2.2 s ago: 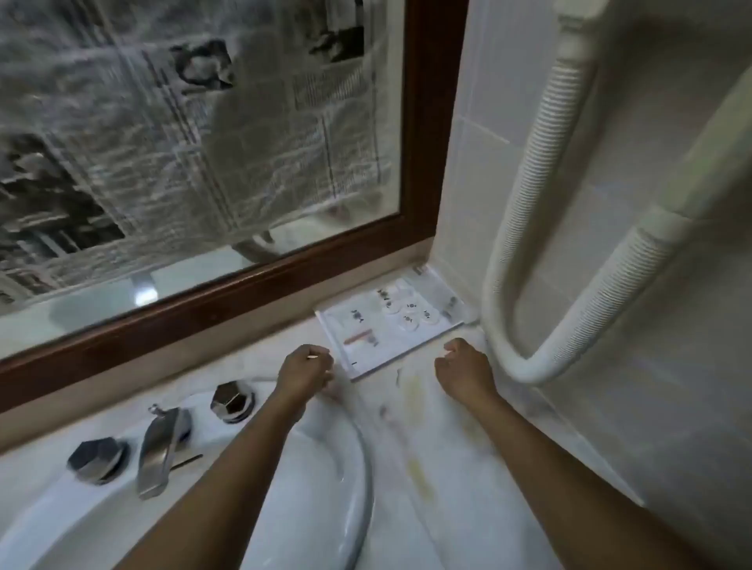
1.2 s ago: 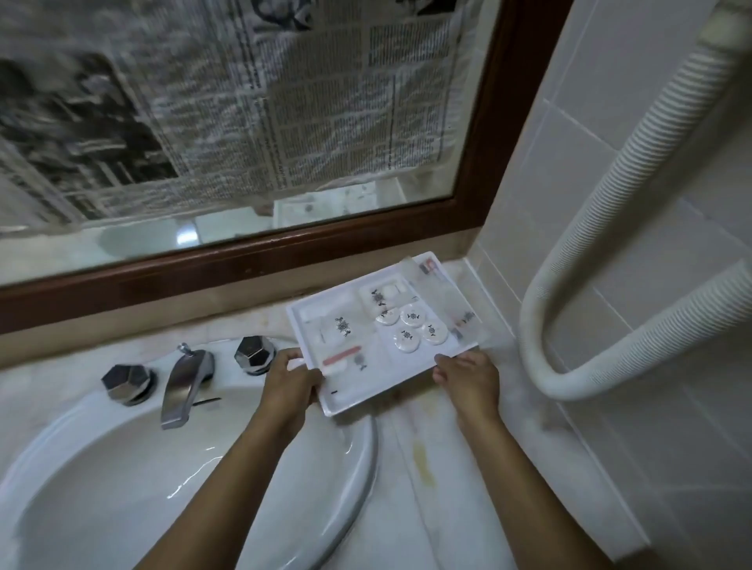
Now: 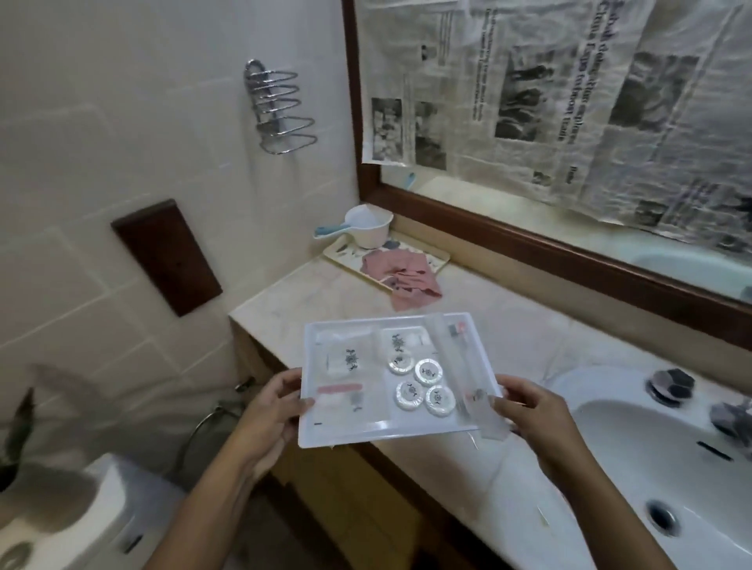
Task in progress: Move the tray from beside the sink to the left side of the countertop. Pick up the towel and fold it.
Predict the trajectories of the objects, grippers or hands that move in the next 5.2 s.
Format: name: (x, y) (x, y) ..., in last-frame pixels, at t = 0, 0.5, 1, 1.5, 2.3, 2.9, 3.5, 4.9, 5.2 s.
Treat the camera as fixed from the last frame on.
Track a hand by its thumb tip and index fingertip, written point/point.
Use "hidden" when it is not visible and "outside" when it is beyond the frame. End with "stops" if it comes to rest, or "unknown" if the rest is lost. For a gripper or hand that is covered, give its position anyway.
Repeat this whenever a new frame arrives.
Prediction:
white plastic toiletry tray: (394, 378) (326, 324) (297, 296) (291, 298) stops
pink striped towel: (403, 276) (403, 276) (403, 276) (403, 276) (399, 265) (398, 236) (503, 252) (694, 254) (681, 308)
left hand: (318, 405)/(312, 378) (268, 364)/(259, 348) (265, 325)/(251, 319) (266, 328)/(253, 324) (303, 290)/(305, 280) (372, 230)/(371, 211) (470, 210)/(466, 212) (571, 194)/(567, 197) (532, 185)/(538, 201)
right hand: (492, 404)/(486, 383) (399, 314)/(394, 310) (341, 274)/(347, 269) (329, 273)/(338, 271) (404, 282)/(414, 282) (430, 201)/(424, 208) (577, 167)/(555, 176) outside outside

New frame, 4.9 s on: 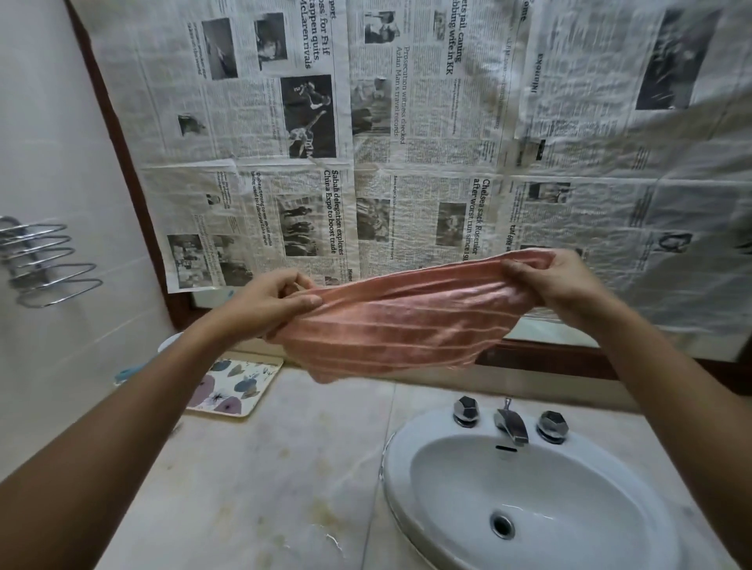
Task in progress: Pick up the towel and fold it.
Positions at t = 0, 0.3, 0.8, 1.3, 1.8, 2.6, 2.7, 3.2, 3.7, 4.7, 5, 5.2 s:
pink striped towel: (405, 320) (411, 357) (391, 370) (383, 396) (423, 406) (415, 385) (423, 389) (446, 437) (416, 392) (446, 433) (469, 437) (458, 425)
left hand: (317, 299)/(316, 301) (293, 296)/(301, 307) (310, 312)/(301, 318) (374, 322)/(402, 321) (400, 372)/(416, 340) (359, 335)/(343, 334) (347, 329)/(333, 326) (404, 407)/(412, 405) (361, 351)/(362, 357) (378, 405)/(385, 405) (417, 440)/(413, 420) (399, 430)/(403, 418)
right hand: (501, 267)/(499, 270) (505, 275)/(497, 285) (488, 299)/(485, 302) (386, 324)/(388, 323) (434, 331)/(417, 330) (457, 339)/(460, 330) (468, 335)/(470, 325) (464, 344)/(451, 341) (477, 381)/(477, 382) (453, 375)/(455, 337) (478, 389)/(482, 355) (503, 404)/(501, 370)

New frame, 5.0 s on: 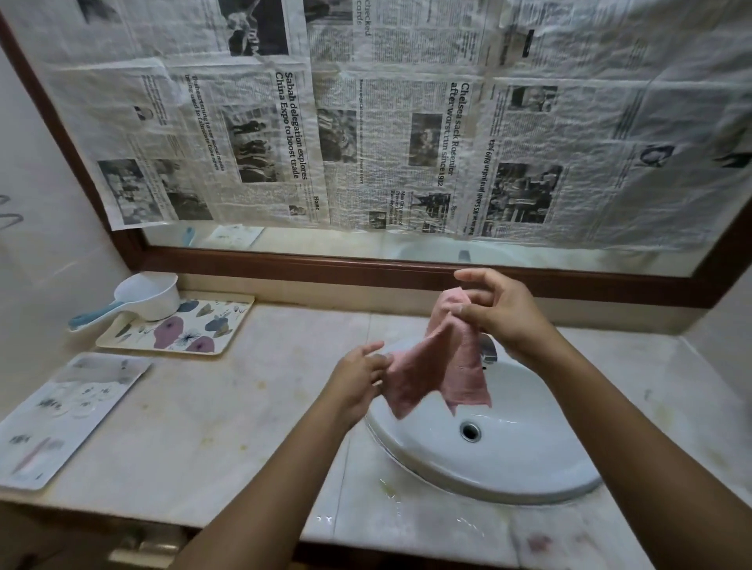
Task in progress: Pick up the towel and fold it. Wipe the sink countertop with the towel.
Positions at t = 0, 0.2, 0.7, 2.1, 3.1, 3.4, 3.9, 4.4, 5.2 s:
pink striped towel: (442, 358) (431, 348) (439, 395) (560, 424) outside outside (714, 467) (663, 410) (721, 396)
left hand: (390, 365)/(387, 347) (373, 357)/(376, 345) (383, 380)/(381, 357) (554, 382)/(553, 393) (716, 524)/(725, 518) (639, 478)/(627, 454) (620, 455)/(614, 428) stops
right hand: (451, 313)/(455, 279) (475, 326)/(475, 293) (487, 371)/(482, 349) (586, 408)/(581, 400) outside (751, 558)/outside (693, 475)/(693, 446) (651, 418)/(642, 392) (704, 396)/(698, 379)

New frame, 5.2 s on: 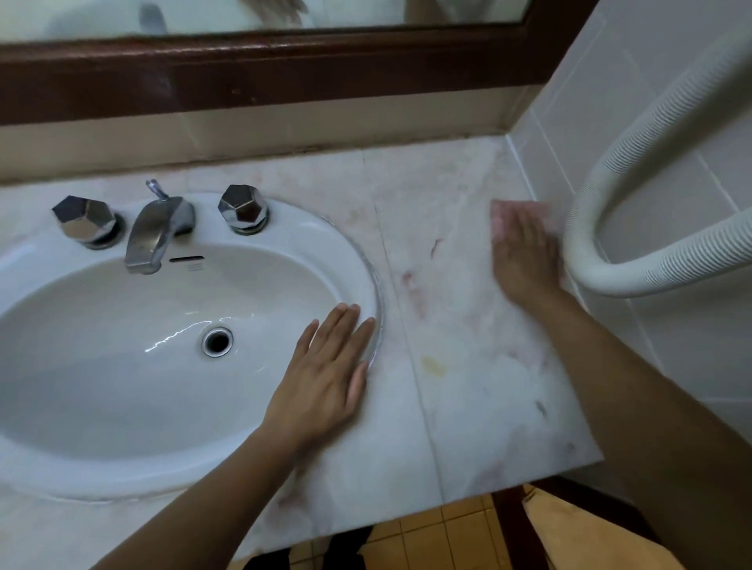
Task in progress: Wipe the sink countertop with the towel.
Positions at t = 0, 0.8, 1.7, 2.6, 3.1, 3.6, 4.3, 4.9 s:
pink striped towel: (522, 232) (432, 338) (540, 365) (497, 161) (385, 211) (456, 248) (458, 381) (386, 481)
left hand: (359, 360)/(364, 321) (358, 360)/(364, 321) (358, 362)/(364, 321) (359, 354)/(342, 311) (359, 356)/(342, 311) (359, 356)/(342, 312) (359, 360)/(344, 311) outside/(6, 556)
right hand: (501, 237)/(504, 209) (427, 366)/(403, 319) (493, 355)/(525, 321) (470, 162)/(484, 139) (373, 225)/(355, 198) (440, 264)/(434, 232) (426, 394)/(442, 346) (343, 495)/(366, 436)

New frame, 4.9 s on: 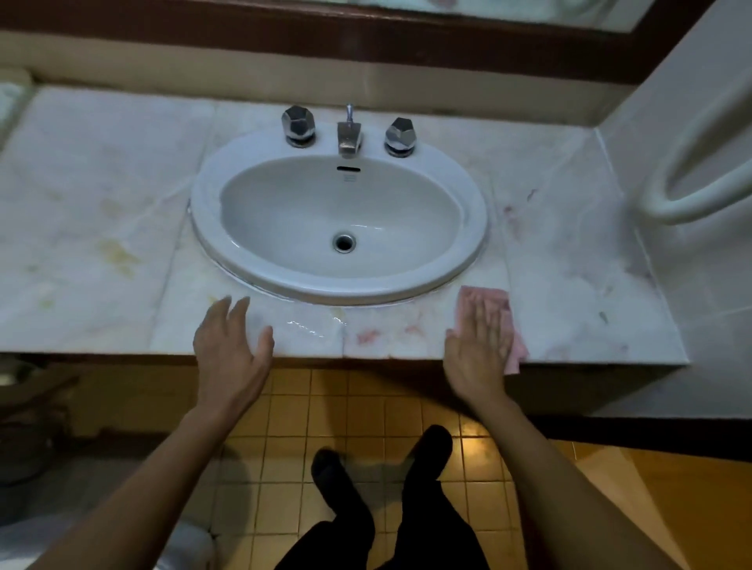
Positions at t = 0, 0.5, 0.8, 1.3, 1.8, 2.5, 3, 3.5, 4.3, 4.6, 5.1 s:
pink striped towel: (488, 324) (392, 336) (428, 337) (318, 323) (222, 294) (112, 241) (112, 234) (87, 204) (126, 141) (61, 144) (106, 101)
left hand: (265, 330)/(245, 304) (247, 383)/(213, 339) (228, 385)/(213, 337) (193, 379)/(187, 343) (101, 359)/(77, 342) outside outside outside outside outside outside
right hand: (454, 330)/(477, 294) (350, 357)/(367, 314) (405, 365)/(409, 324) (319, 358)/(291, 329) (213, 333)/(197, 297) (94, 261)/(96, 236) (75, 261)/(97, 224) (66, 226)/(69, 199) (113, 160)/(113, 146) (46, 167)/(35, 147) (81, 114)/(83, 93)

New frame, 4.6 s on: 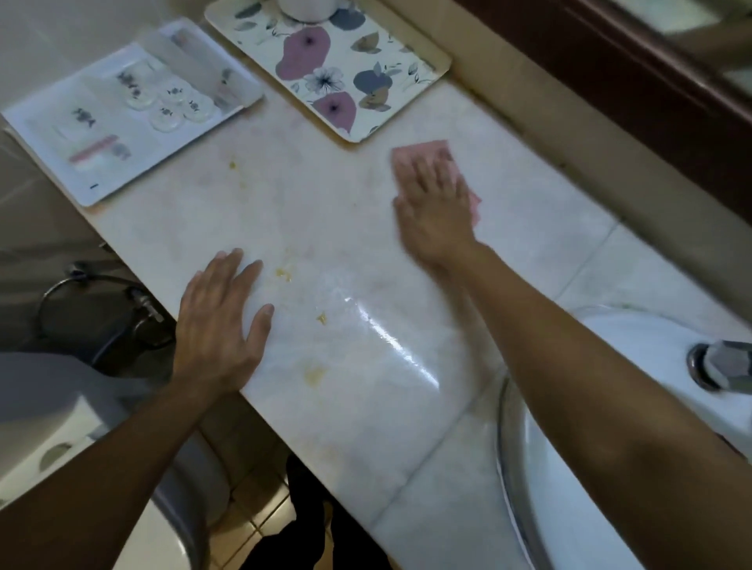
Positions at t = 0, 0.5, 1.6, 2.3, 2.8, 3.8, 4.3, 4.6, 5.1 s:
pink striped towel: (432, 180) (503, 148) (530, 258) (365, 245) (307, 211) (296, 243) (237, 327) (408, 359) (409, 444)
left hand: (265, 302)/(251, 261) (265, 303)/(250, 261) (258, 303)/(248, 261) (256, 300)/(245, 260) (147, 279)/(127, 235) (143, 284)/(126, 234) (106, 276)/(104, 237) (163, 273)/(142, 226) (166, 276)/(146, 229)
right hand: (402, 198)/(405, 162) (470, 150)/(485, 121) (522, 270)/(519, 257) (331, 265)/(350, 221) (272, 227)/(297, 183) (272, 269)/(287, 222) (211, 367)/(216, 312) (376, 381)/(407, 333) (375, 476)/(399, 417)

